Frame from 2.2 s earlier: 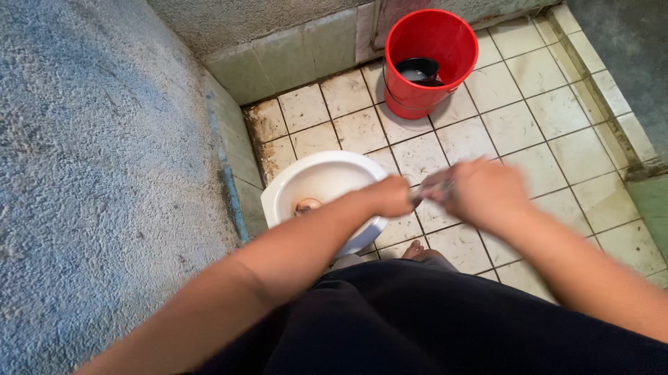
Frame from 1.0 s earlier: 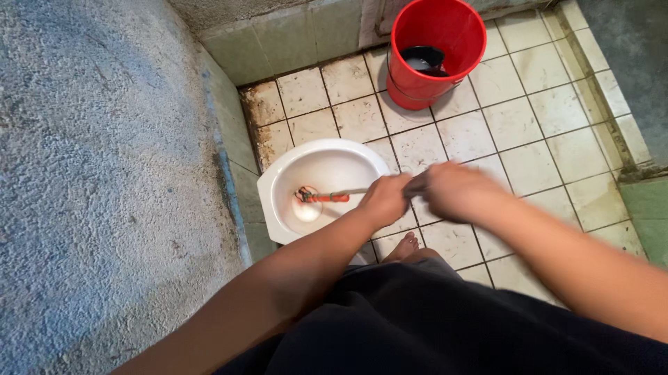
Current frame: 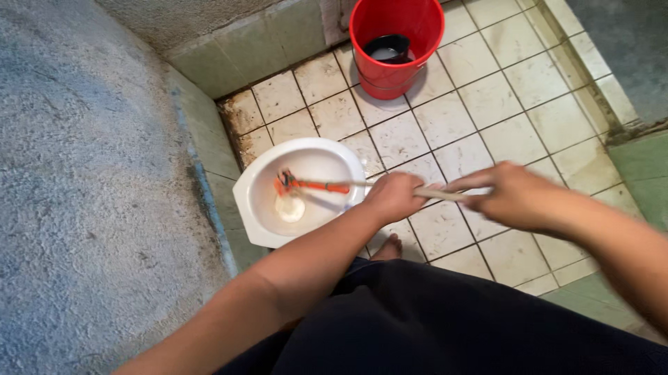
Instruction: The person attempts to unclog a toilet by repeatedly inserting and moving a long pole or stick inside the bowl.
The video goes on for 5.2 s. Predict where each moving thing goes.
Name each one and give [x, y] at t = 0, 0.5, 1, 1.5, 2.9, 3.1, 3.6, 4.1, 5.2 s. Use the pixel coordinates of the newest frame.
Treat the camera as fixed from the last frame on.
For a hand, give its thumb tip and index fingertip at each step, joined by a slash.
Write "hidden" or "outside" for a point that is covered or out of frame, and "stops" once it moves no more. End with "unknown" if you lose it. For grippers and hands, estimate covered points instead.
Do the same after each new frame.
orange toilet brush tied to a long wooden stick: [365, 184] [373, 204] [386, 178] [386, 177] [361, 168] [344, 150] [329, 180] [385, 160] [369, 151]
left hand: [433, 193]/[420, 197] [380, 211]/[373, 205] [392, 187]/[388, 185] [385, 187]/[384, 187] [370, 184]/[366, 181] [357, 167]/[346, 169] [345, 186]/[345, 191] [392, 173]/[375, 177] [378, 165]/[367, 173]
right hand: [467, 206]/[449, 193] [402, 213]/[384, 200] [424, 188]/[421, 173] [440, 186]/[423, 168] [410, 145]/[402, 147] [399, 109]/[421, 64] [324, 181]/[329, 161] [484, 52]/[471, 79] [429, 61]/[427, 71]

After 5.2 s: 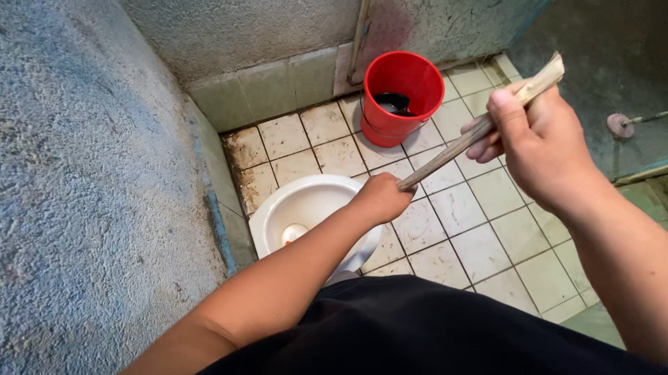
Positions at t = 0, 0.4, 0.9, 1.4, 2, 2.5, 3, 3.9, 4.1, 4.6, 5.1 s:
orange toilet brush tied to a long wooden stick: [413, 179] [375, 207] [370, 209] [353, 244] [447, 210] [457, 232] [409, 275] [348, 319] [352, 330] [316, 338] [282, 328]
left hand: [409, 194]/[395, 202] [378, 218]/[360, 223] [371, 217]/[365, 221] [358, 249]/[350, 248] [444, 222]/[426, 226] [452, 219]/[435, 230] [388, 278]/[383, 271] [344, 305]/[333, 308] [340, 323]/[338, 315] [317, 314]/[306, 317] [335, 354]/[334, 343]
right hand: [498, 106]/[492, 113] [410, 171]/[412, 175] [412, 161]/[403, 180] [379, 234]/[379, 234] [589, 171]/[582, 167] [608, 297]/[578, 275] [499, 297]/[467, 286] [414, 365]/[398, 346] outside/[400, 364] outside/[346, 363] outside/[321, 372]

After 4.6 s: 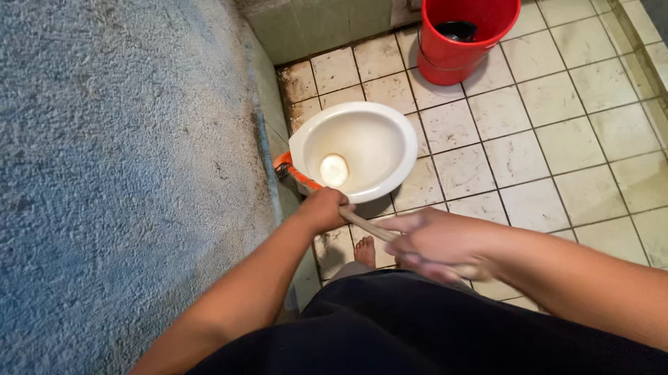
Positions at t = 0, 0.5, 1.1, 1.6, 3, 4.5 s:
orange toilet brush tied to a long wooden stick: [351, 217] [321, 201] [350, 208] [333, 177] [337, 199] [317, 168]
left hand: [355, 208]/[345, 211] [367, 236]/[367, 230] [357, 217]/[359, 208] [349, 188]/[339, 180] [352, 203]/[348, 196] [333, 165]/[328, 166]
right hand: [390, 249]/[374, 229] [370, 245]/[351, 233] [346, 223]/[352, 232] [331, 192]/[333, 192] [335, 203]/[341, 207] [311, 169]/[315, 173]

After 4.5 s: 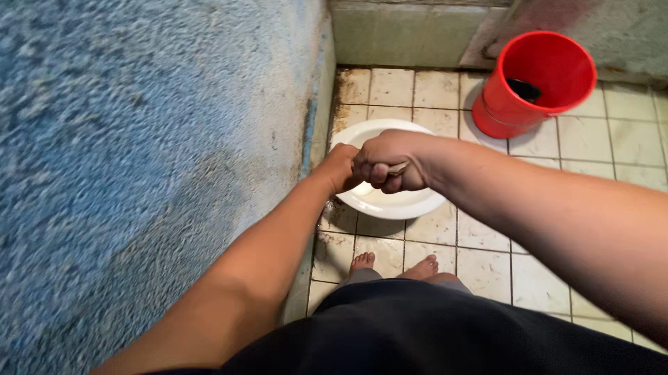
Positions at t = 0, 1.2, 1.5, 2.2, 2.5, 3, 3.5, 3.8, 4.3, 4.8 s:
orange toilet brush tied to a long wooden stick: [357, 168] [367, 209] [371, 233] [352, 224] [359, 228] [357, 228] [360, 235] [348, 256] [346, 252] [352, 239]
left hand: [368, 170]/[362, 170] [375, 222]/[372, 219] [384, 241]/[381, 242] [381, 263]/[379, 259] [381, 262]/[382, 260] [378, 267]/[382, 264] [382, 274]/[387, 270] [393, 298]/[394, 294] [379, 286]/[386, 285] [386, 271]/[383, 271]
right hand: [358, 166]/[362, 171] [366, 219]/[364, 227] [385, 241]/[386, 245] [394, 267]/[387, 266] [396, 276]/[399, 279] [400, 278]/[388, 265] [400, 282]/[390, 278] [405, 298]/[396, 297] [405, 293]/[390, 275] [398, 279]/[395, 281]

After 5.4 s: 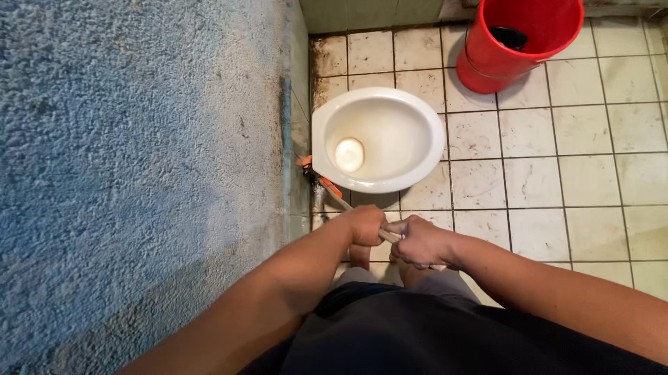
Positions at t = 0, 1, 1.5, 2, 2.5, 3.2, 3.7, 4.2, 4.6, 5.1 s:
orange toilet brush tied to a long wooden stick: [349, 208] [352, 208] [357, 222] [362, 229] [364, 229] [390, 265] [393, 265] [388, 270] [362, 233] [345, 224]
left hand: [376, 240]/[380, 236] [380, 237]/[382, 235] [386, 255]/[384, 250] [390, 268]/[386, 264] [386, 269]/[387, 263] [451, 308]/[447, 299] [432, 310]/[438, 305] [421, 314]/[414, 305] [400, 274]/[384, 261] [374, 265]/[373, 254]
right hand: [396, 253]/[377, 242] [399, 251]/[382, 241] [405, 273]/[394, 262] [409, 291]/[397, 261] [431, 298]/[416, 278] outside/[509, 335] outside/[517, 345] [486, 371]/[459, 320] [419, 291]/[407, 274] [396, 278]/[373, 249]

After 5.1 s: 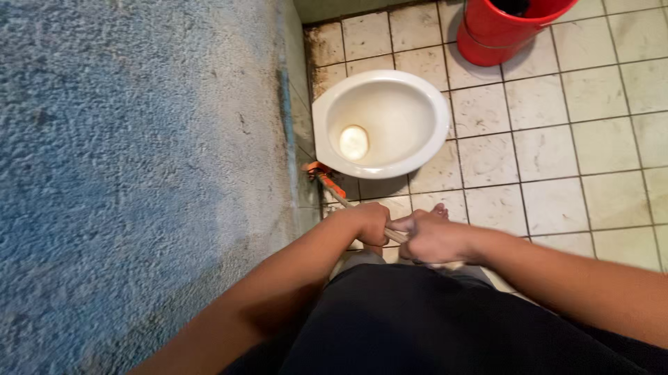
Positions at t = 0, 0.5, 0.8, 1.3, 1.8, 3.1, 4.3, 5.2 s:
orange toilet brush tied to a long wooden stick: [351, 207] [361, 206] [346, 190] [366, 211] [385, 213] [443, 230] [466, 228] [479, 227]
left hand: [384, 246]/[382, 235] [402, 236]/[397, 232] [384, 217]/[383, 221] [371, 217]/[366, 203] [405, 223]/[416, 228] [460, 245]/[467, 246] [497, 251]/[502, 250] [500, 245]/[510, 247]
right hand: [406, 255]/[381, 229] [425, 250]/[416, 236] [398, 240]/[389, 238] [406, 253]/[403, 245] [429, 264]/[433, 262] [498, 276]/[486, 281] [524, 278]/[515, 287] [540, 273]/[538, 292]

